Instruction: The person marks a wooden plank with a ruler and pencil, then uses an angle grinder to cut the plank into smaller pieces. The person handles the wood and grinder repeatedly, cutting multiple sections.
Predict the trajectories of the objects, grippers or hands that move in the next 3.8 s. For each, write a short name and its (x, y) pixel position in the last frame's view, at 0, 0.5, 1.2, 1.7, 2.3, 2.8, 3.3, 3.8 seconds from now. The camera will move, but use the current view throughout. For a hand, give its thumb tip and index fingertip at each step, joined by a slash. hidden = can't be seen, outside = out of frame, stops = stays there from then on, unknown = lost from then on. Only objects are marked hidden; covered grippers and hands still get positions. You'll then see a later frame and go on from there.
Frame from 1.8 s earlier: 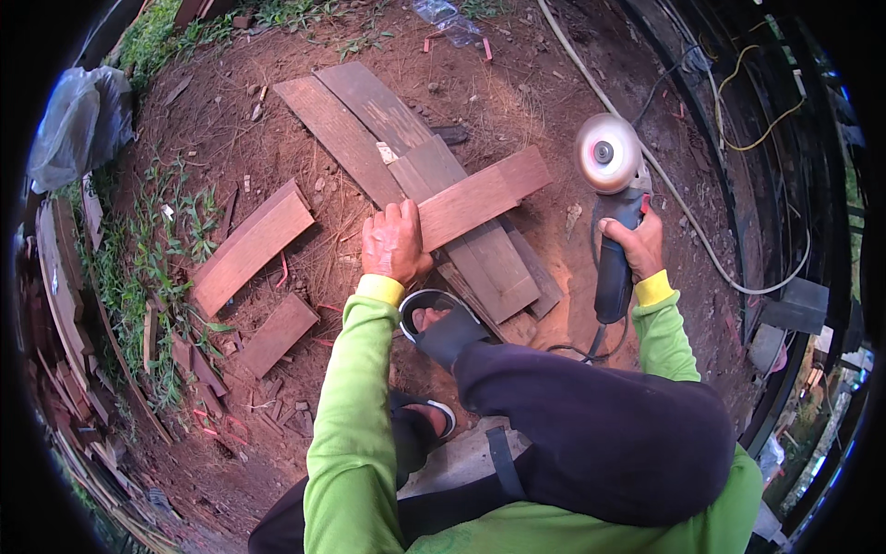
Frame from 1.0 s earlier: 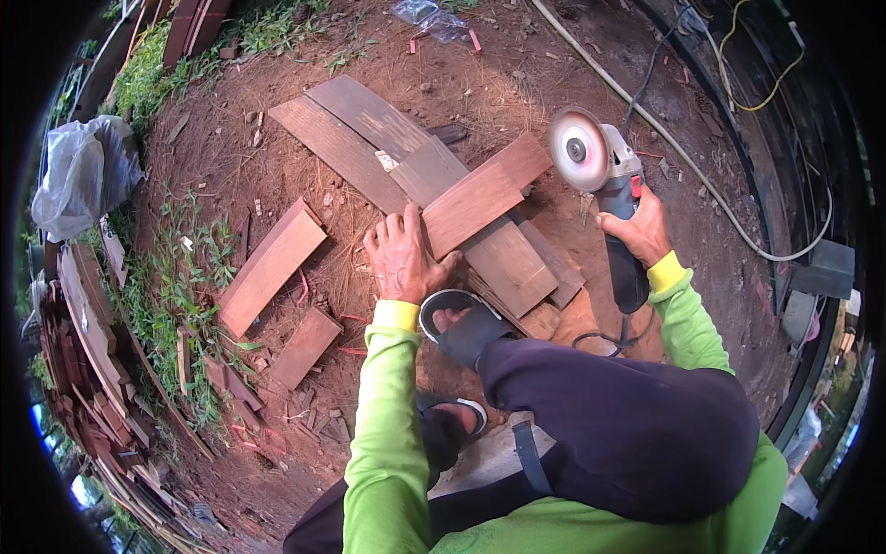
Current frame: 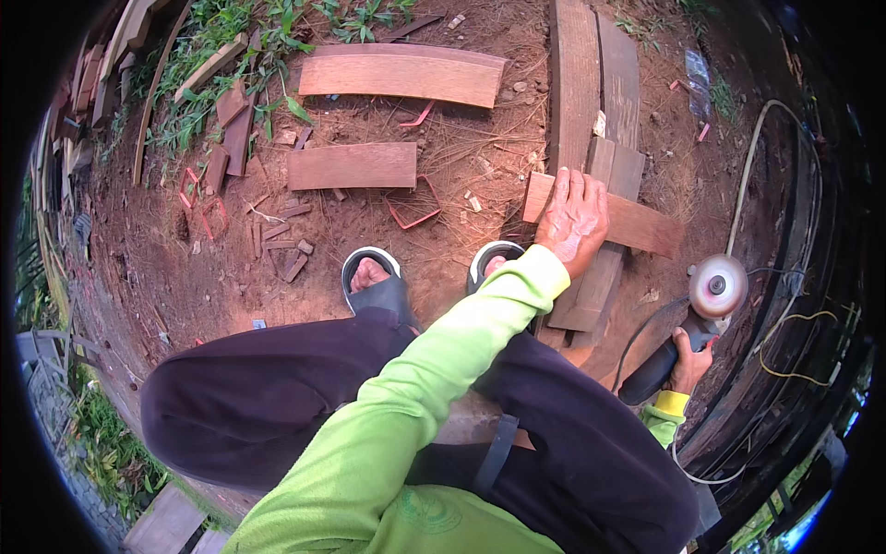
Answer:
angle grinder: (696, 330) (699, 327) (700, 327) (699, 325) (691, 324) (668, 306) (660, 305) (660, 303)
left hand: (586, 210)/(591, 184) (594, 210)/(597, 187) (592, 211)/(596, 187) (575, 207)/(582, 173) (561, 225)/(573, 188) (543, 218)/(559, 181) stops
right hand: (681, 328)/(696, 320) (683, 326)/(698, 317) (682, 326)/(696, 320) (683, 326)/(695, 319) (676, 326)/(690, 317) (654, 319)/(677, 317) (646, 319)/(669, 316) (645, 319)/(669, 316)

